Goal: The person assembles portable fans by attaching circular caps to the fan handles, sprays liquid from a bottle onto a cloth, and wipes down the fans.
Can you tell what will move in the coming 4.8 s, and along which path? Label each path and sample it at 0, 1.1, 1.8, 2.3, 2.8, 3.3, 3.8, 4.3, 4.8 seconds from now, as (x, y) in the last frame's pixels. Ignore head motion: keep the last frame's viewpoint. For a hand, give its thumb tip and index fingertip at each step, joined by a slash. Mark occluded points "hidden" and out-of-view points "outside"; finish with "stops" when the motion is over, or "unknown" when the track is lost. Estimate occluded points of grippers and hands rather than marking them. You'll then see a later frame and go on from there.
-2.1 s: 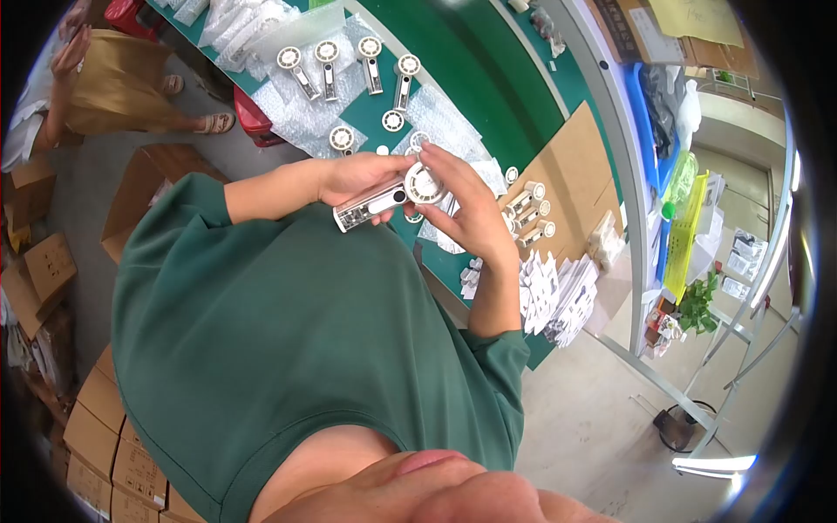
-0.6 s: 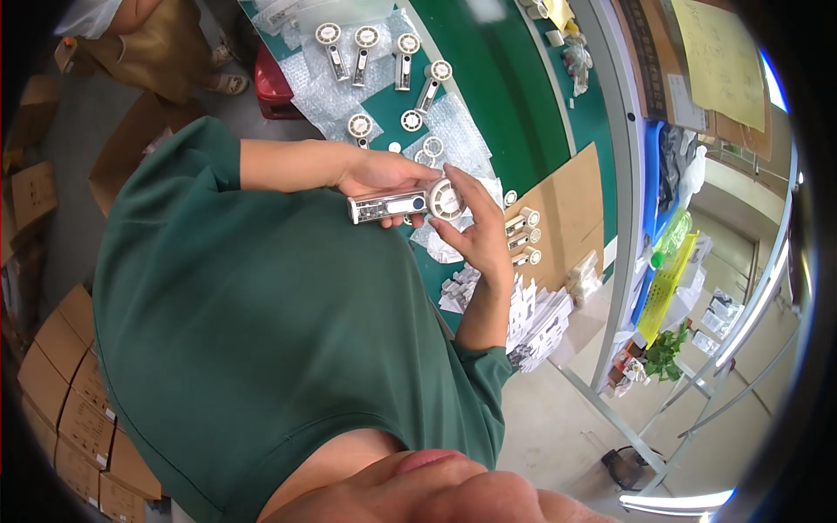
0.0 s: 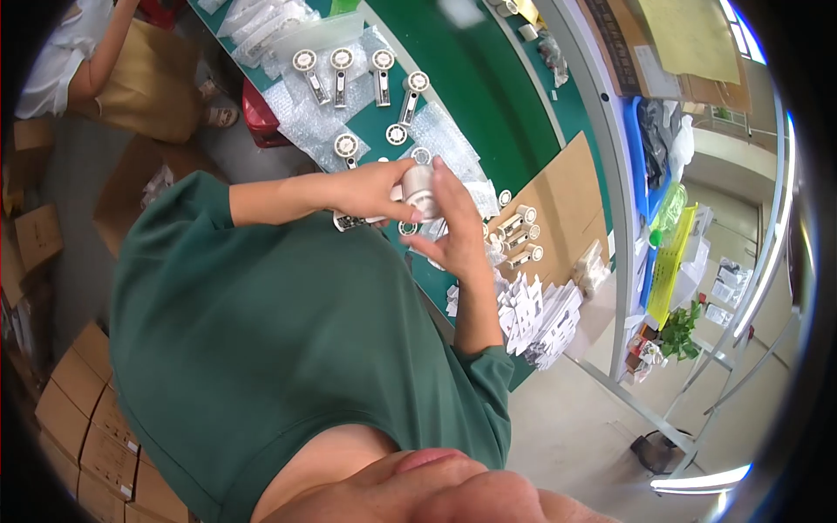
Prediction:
white handheld fan: (403, 199) (421, 186) (388, 165) (392, 182) (379, 164) (354, 148) (362, 128) (365, 123) (372, 119)
left hand: (415, 220)/(415, 191) (422, 203)/(426, 162) (390, 120)/(419, 142) (410, 152)/(415, 139) (381, 133)/(394, 131) (359, 125)/(359, 120) (340, 109)/(341, 112) (330, 157)/(326, 129) (350, 160)/(363, 131)
right hand: (402, 234)/(433, 170) (444, 204)/(442, 157) (390, 155)/(429, 127) (431, 159)/(424, 143) (411, 146)/(406, 135) (367, 124)/(367, 126) (364, 125)/(360, 141) (363, 116)/(371, 134) (378, 137)/(386, 136)

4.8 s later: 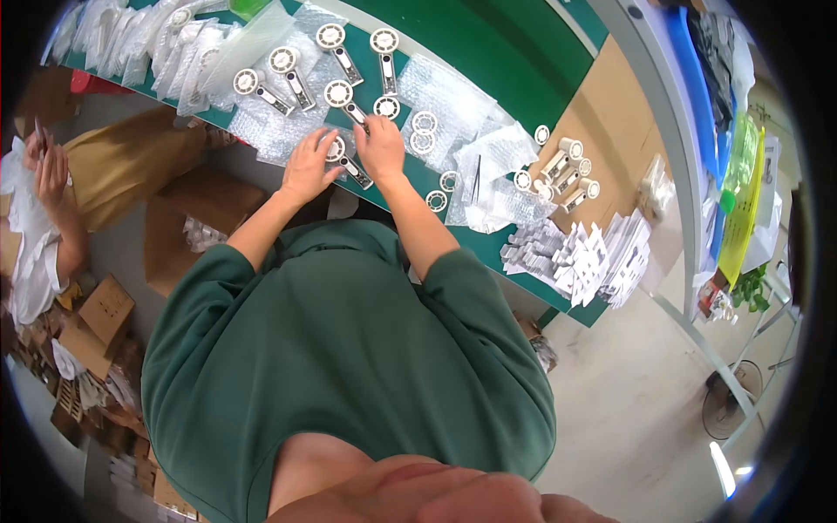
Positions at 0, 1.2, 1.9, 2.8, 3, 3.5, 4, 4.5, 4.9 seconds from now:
small white bottle: hidden (425, 170) (405, 177) hidden hidden (403, 173) stops
clear plastic bag: (489, 167) (489, 167) (482, 165) (502, 189) stops
left hand: (338, 167)/(336, 133) (437, 169)/(439, 160) (410, 175)/(413, 168) (409, 181)/(415, 178) (409, 182)/(415, 179) (413, 180)/(421, 176) (415, 188)/(423, 173) (323, 253)/(317, 245) (352, 324)/(353, 325)
right hand: (358, 130)/(367, 124) (435, 212)/(449, 202) (467, 194)/(480, 184) (546, 312)/(561, 284) (581, 464)/(603, 465) (461, 297)/(453, 288) (468, 283)/(458, 278) (416, 245)/(419, 236) (339, 274)/(342, 255)

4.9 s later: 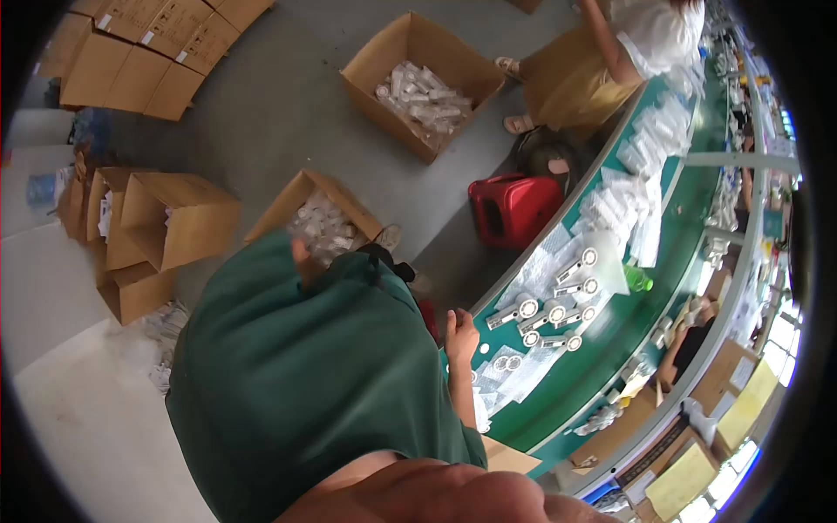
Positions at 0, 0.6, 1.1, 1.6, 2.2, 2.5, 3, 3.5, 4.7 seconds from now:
white handheld fan: hidden hidden (442, 137) (435, 108) (420, 225) (477, 289) (518, 293) (488, 377) (427, 439)
bubble wrap sleeve: hidden hidden (443, 136) (432, 111) (419, 218) (482, 283) (538, 270) (523, 369) hidden
small white bottle: (484, 349) (484, 349) (484, 349) (484, 349) (484, 349) (484, 349) (484, 349) hidden (487, 367)
left hand: (309, 256)/(304, 254) (356, 202)/(349, 198) (340, 201)/(340, 198) (341, 206)/(338, 202) (423, 159)/(438, 166) (526, 255)/(525, 255) (600, 233)/(596, 220) (539, 367)/(531, 369) (474, 385)/(479, 378)
right hand: (451, 312)/(459, 312) (417, 116)/(423, 118) (424, 145)/(433, 142) (430, 113)/(439, 105) (422, 245)/(428, 216) (498, 302)/(467, 270) (511, 310)/(499, 286) (475, 377)/(477, 380) (423, 436)/(422, 430)

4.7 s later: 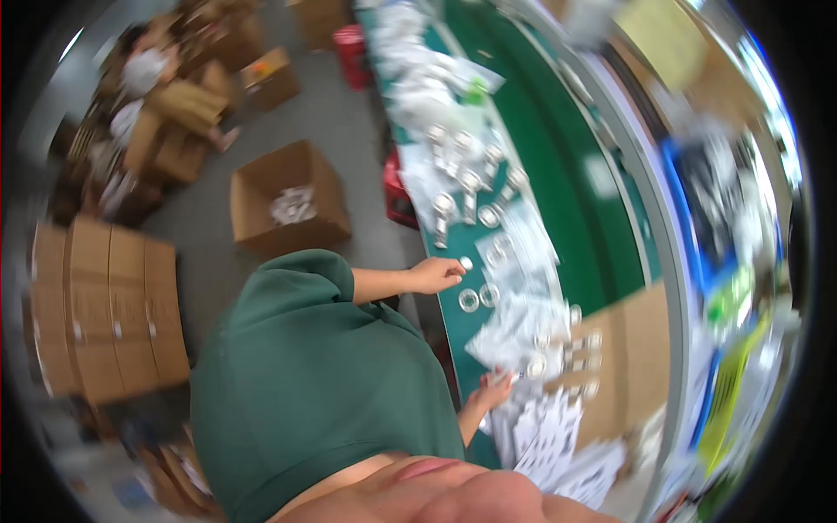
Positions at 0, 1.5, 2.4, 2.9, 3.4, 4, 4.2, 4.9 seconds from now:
white handheld fan: (519, 373) (318, 229) (322, 215) (274, 131) (249, 108) (254, 51) (249, 46) (251, 5)
small white bottle: (464, 264) (423, 253) (423, 253) hidden hidden hidden hidden hidden
left hand: (458, 281)/(460, 274) (330, 234)/(318, 202) (329, 217)/(322, 193) (278, 126)/(272, 115) (254, 103)/(246, 102) (256, 45)/(249, 48) (251, 40)/(244, 42) (253, 3)/(250, 1)
right hand: (511, 374)/(506, 372) (330, 224)/(333, 203) (336, 212)/(338, 195) (283, 122)/(283, 118) (256, 98)/(255, 102) (260, 47)/(259, 52) (255, 41)/(254, 46) (256, 2)/(255, 5)

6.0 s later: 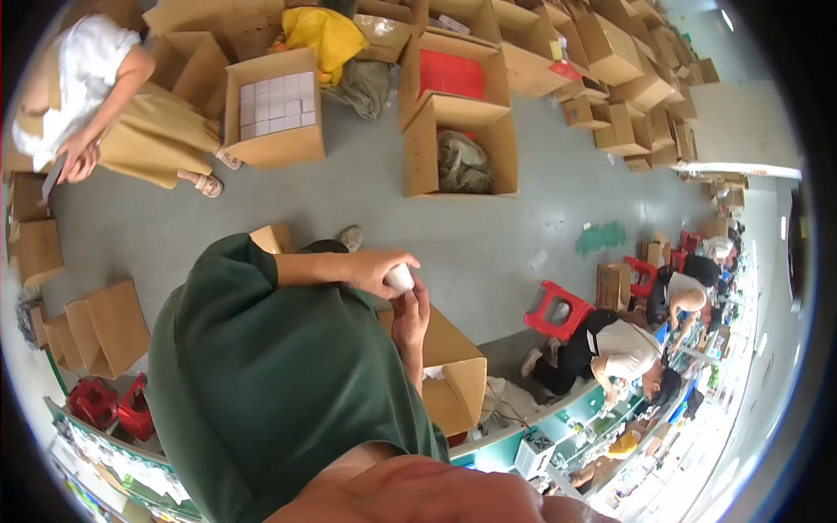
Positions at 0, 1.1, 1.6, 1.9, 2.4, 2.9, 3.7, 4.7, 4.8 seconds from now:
white handheld fan: (398, 278) (530, 180) (549, 179) (554, 194) (510, 241) (476, 306) (520, 232) (560, 183) (555, 187)
left hand: (395, 294)/(417, 267) (538, 188)/(520, 175) (557, 187)/(537, 173) (564, 197)/(542, 184) (521, 243)/(500, 224) (486, 307)/(462, 289) (527, 235)/(513, 212) (563, 183)/(551, 182) (560, 188)/(548, 187)
right hand: (411, 291)/(411, 276) (510, 179)/(509, 172) (512, 177)/(508, 173) (524, 167)/(521, 170) (555, 156)/(549, 152) (678, 318)/(660, 331) (711, 184)/(709, 164) (564, 233)/(559, 239) (564, 228)/(559, 235)

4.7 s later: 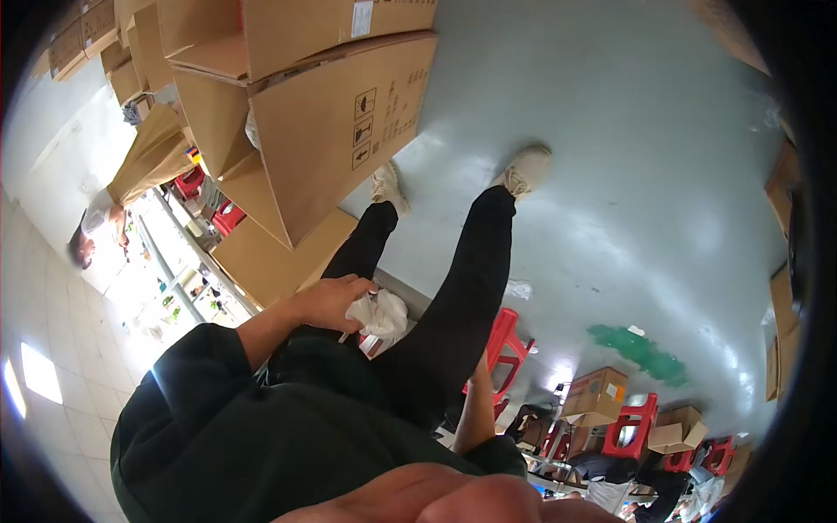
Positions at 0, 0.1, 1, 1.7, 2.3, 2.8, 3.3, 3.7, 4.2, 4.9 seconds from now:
white handheld fan: (357, 316) (363, 306) (336, 323) (173, 342) (184, 331) (159, 293) (149, 275) (148, 264) (145, 261) (136, 220)
left hand: (358, 326)/(373, 290) (364, 321)/(379, 285) (339, 343)/(352, 288) (169, 357)/(160, 331) (179, 339)/(181, 329) (154, 299)/(156, 293) (145, 283)/(146, 279) (144, 268)/(146, 265) (139, 261)/(143, 256) (131, 217)/(136, 210)
right hand: (463, 334)/(458, 328) (472, 330)/(464, 324) (503, 321)/(490, 306) (167, 343)/(169, 328) (179, 327)/(181, 319) (155, 289)/(158, 283) (148, 267)/(151, 263) (147, 261)/(146, 257) (141, 258)/(139, 256) (132, 221)/(130, 217)

